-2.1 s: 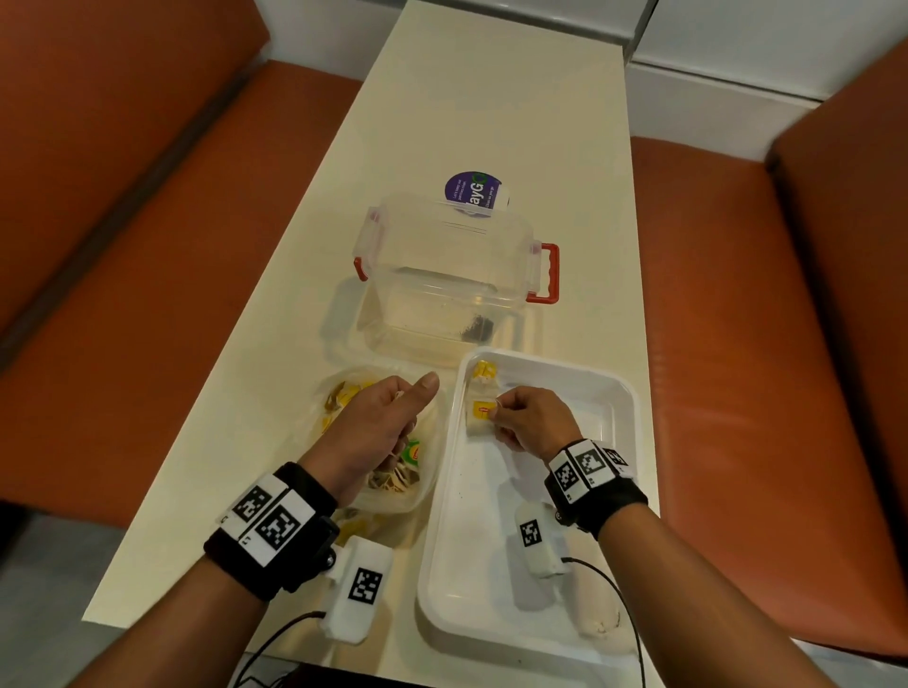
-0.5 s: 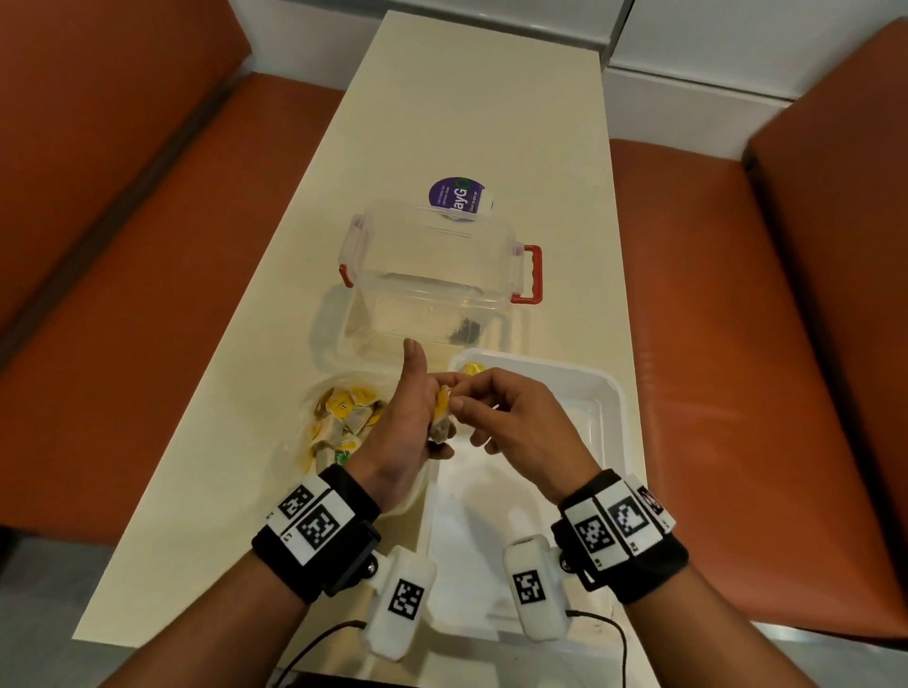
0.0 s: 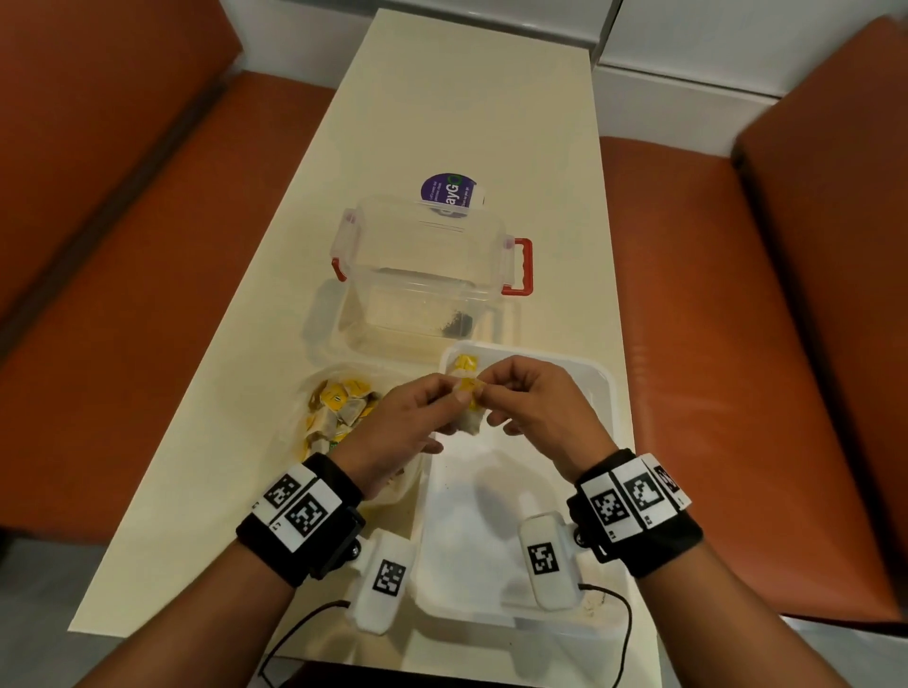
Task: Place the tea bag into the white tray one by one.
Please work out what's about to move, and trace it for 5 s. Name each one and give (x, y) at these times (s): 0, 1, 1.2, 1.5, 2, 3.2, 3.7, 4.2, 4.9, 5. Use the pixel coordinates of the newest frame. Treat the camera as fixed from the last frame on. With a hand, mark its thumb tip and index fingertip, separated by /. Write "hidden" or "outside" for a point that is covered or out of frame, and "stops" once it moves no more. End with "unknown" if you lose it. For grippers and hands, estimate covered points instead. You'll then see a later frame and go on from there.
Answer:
yellow-tag tea bag: (468, 404) (459, 428) (457, 421) (456, 418) (454, 420) hidden hidden hidden hidden hidden
left hand: (466, 387)/(475, 397) (395, 423)/(394, 430) (394, 424)/(391, 432) (396, 421)/(395, 427) (357, 411)/(357, 411) (345, 395)/(354, 386) (383, 419)/(366, 409) (389, 420)/(391, 403) (400, 454)/(403, 429) (397, 450)/(400, 426)
right hand: (473, 388)/(478, 391) (460, 427)/(462, 421) (463, 422)/(471, 409) (459, 416)/(476, 401) (460, 420)/(475, 405) (406, 418)/(440, 414) (421, 419)/(427, 406) (427, 421)/(429, 407) (431, 425)/(433, 413) (433, 426)/(436, 414)

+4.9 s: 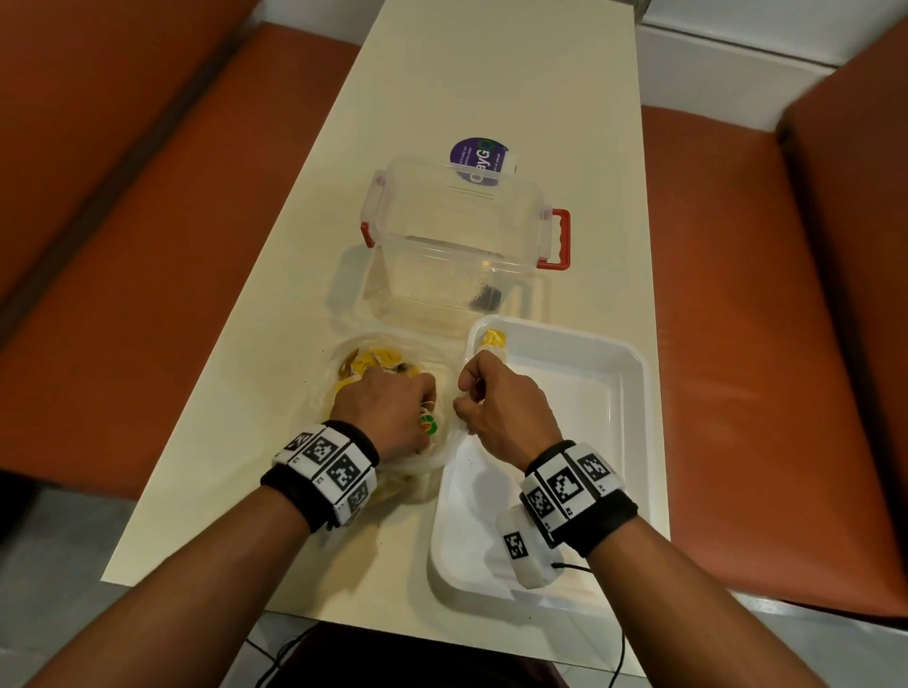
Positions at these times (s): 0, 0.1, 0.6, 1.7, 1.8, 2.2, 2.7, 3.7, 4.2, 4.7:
green-tag tea bag: (428, 423) (424, 419) (369, 364) (460, 386) (467, 383) (486, 391) (515, 387) (480, 412) stops
yellow-tag tea bag: hidden hidden hidden hidden hidden hidden hidden (423, 438) (438, 440) (447, 430)
left hand: (425, 427)/(429, 402) (423, 423)/(426, 400) (399, 380)/(386, 373) (444, 381)/(444, 383) (451, 383)/(452, 381) (477, 397)/(480, 388) (476, 412)/(475, 405) (431, 423)/(458, 409) (444, 422)/(450, 399) (449, 411)/(443, 395)
right hand: (459, 400)/(463, 388) (461, 401)/(465, 389) (444, 401)/(449, 391) (467, 371)/(469, 372) (474, 372)/(475, 377) (492, 383)/(496, 382) (519, 379)/(529, 382) (480, 411)/(497, 405) (487, 411)/(505, 402) (489, 386)/(495, 398)

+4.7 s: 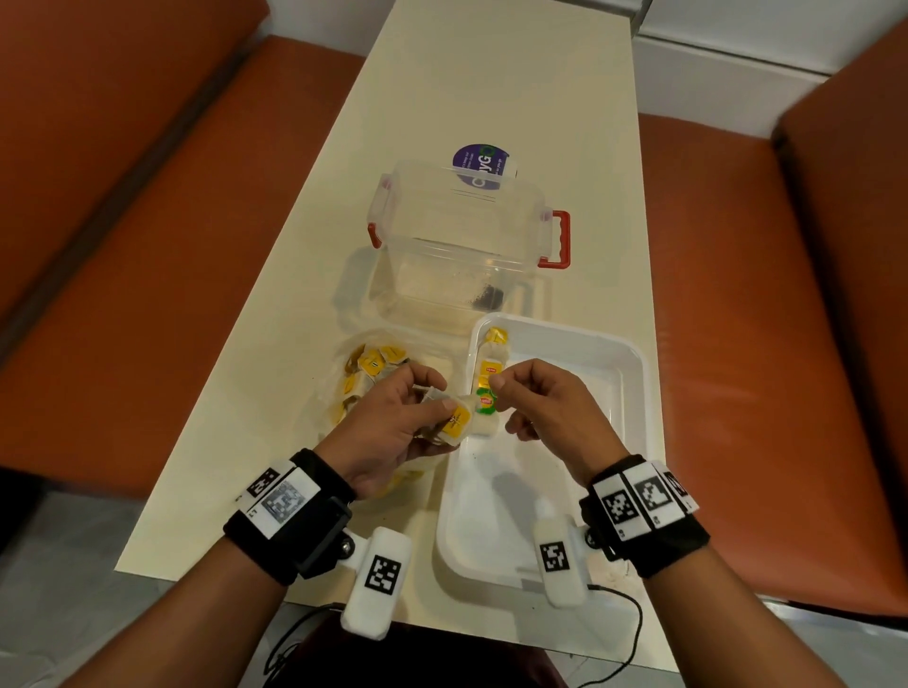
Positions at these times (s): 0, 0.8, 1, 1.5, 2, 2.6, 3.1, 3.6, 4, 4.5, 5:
yellow-tag tea bag: (453, 421) (478, 411) (488, 405) (502, 393) (509, 390) (515, 394) (484, 427) stops
yellow-tag tea bag: hidden (462, 450) (457, 458) (449, 461) hidden hidden (428, 447) (429, 442) (434, 437) (451, 418) (487, 400)
plain white tea bag: hidden hidden hidden hidden hidden hidden (438, 416) (435, 409) (440, 404) (442, 381) (445, 409)
left hand: (454, 403)/(448, 387) (470, 389)/(482, 384) (481, 401)/(498, 396) (497, 415)/(496, 404) (498, 408)/(502, 404) (452, 394)/(466, 389) (426, 429)/(457, 386) (435, 418)/(452, 382) (442, 408)/(457, 382) (444, 386)/(449, 369) (444, 392)/(465, 369)
right hand: (493, 379)/(498, 391) (491, 398)/(489, 388) (501, 386)/(497, 377) (521, 374)/(519, 377) (522, 366)/(522, 369) (515, 388)/(519, 389) (492, 427)/(493, 417) (489, 424)/(499, 409) (495, 426)/(507, 415) (455, 410)/(473, 421) (496, 391)/(487, 389)

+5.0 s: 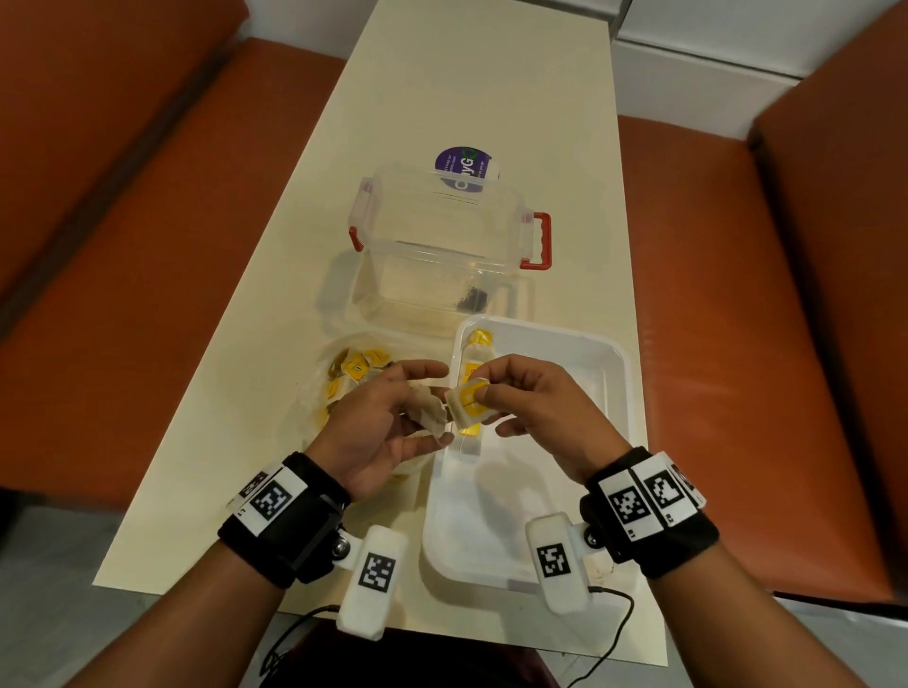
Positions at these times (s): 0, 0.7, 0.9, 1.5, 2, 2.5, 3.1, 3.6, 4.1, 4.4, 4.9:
yellow-tag tea bag: (470, 401) (485, 396) (486, 412) (463, 444) stops
plain white tea bag: (428, 411) (432, 427) (410, 415) (403, 419) (406, 410) (413, 409) (474, 414) (490, 434) (465, 485) (463, 470) (461, 465)
left hand: (427, 395)/(448, 372) (454, 395)/(458, 393) (426, 385)/(435, 382) (394, 405)/(429, 388) (405, 417)/(430, 384) (413, 399)/(439, 400) (463, 400)/(479, 410) (452, 441)/(453, 420) (406, 430)/(410, 422) (397, 430)/(401, 423) (383, 423)/(390, 415)
right hand: (479, 393)/(470, 391) (496, 397)/(492, 394) (495, 410)/(494, 409) (475, 447)/(473, 440) (472, 441)/(480, 430) (463, 413)/(476, 399) (482, 399)/(484, 401) (500, 429)/(497, 428) (473, 478)/(468, 472) (467, 462)/(472, 453) (466, 455)/(476, 450)

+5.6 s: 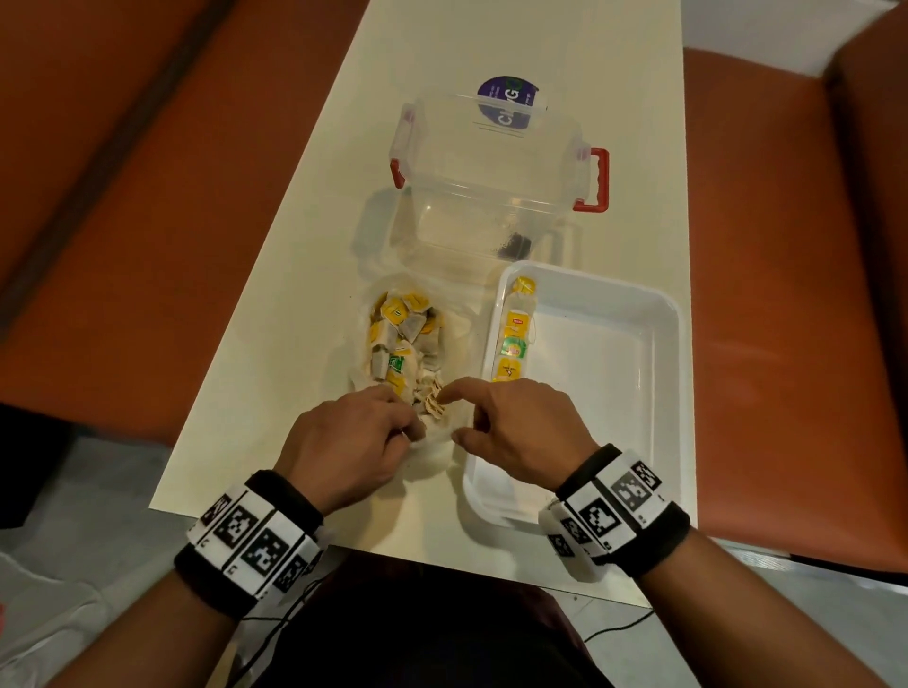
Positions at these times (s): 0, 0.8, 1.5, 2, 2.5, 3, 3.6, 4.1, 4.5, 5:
yellow-tag tea bag: hidden hidden hidden hidden (441, 355) (490, 370) (528, 378) (548, 382) (507, 451) (500, 431)
bunch of tea bags: hidden hidden (434, 374) (398, 340) (419, 367) (457, 388) (480, 404) (458, 398) (448, 400) (441, 398)
left hand: (407, 427)/(422, 432) (447, 410)/(457, 387) (442, 360)/(442, 361) (386, 314)/(407, 311) (414, 337)/(449, 332) (491, 370)/(492, 352) (527, 391)/(517, 384) (500, 385)/(500, 375) (481, 363)/(470, 373) (474, 362)/(463, 371)
right hand: (453, 426)/(438, 393) (470, 416)/(469, 415) (478, 414)/(474, 414) (465, 406)/(459, 402) (474, 361)/(477, 357) (501, 362)/(505, 368) (534, 372)/(536, 368) (551, 377)/(559, 378) (505, 450)/(510, 440) (502, 427)/(513, 422)

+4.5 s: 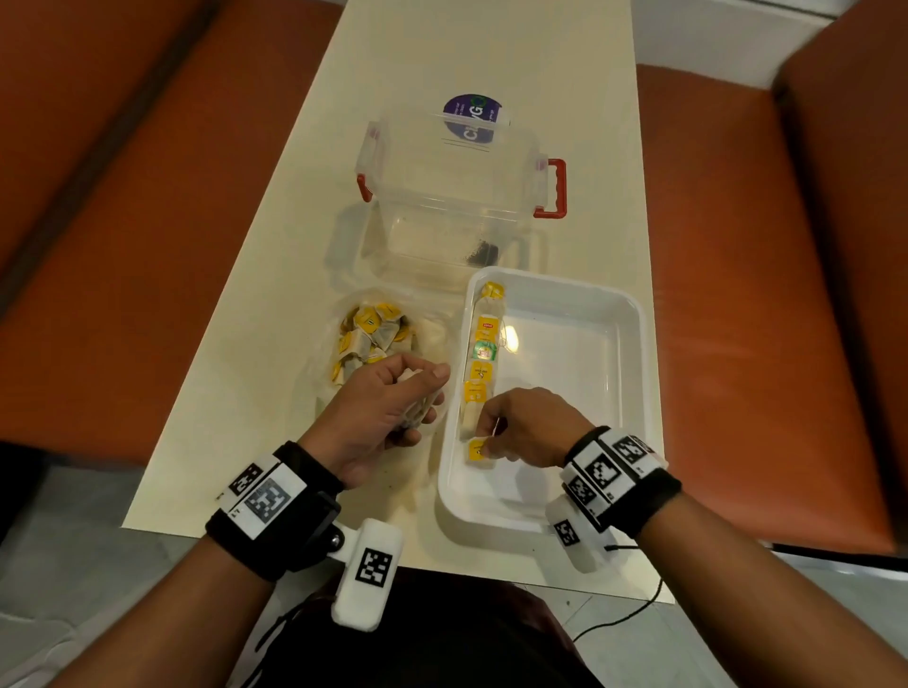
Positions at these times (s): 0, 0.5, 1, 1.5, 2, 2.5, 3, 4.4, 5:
yellow-tag tea bag: (480, 451) (473, 432) stops
yellow-tag tea bag: hidden hidden hidden (434, 382) (461, 393) (488, 399) (500, 393) (496, 413) (483, 469)
bunch of tea bags: (416, 401) (409, 400) (407, 400) (419, 392) (441, 398) (458, 407) (457, 399) (451, 421) (409, 408)
left hand: (446, 364)/(436, 374) (439, 363)/(430, 373) (436, 360)/(428, 370) (437, 380)/(450, 359) (462, 385)/(476, 358) (477, 367)/(484, 369) (479, 390)/(490, 366) (504, 416)/(488, 419) (441, 368)/(445, 377)
right hand: (477, 450)/(482, 440) (475, 428)/(485, 423) (479, 423)/(488, 411) (482, 416)/(500, 403) (478, 380)/(483, 383) (503, 377)/(499, 376) (517, 369)/(511, 369) (500, 415)/(499, 404) (477, 462)/(481, 455)

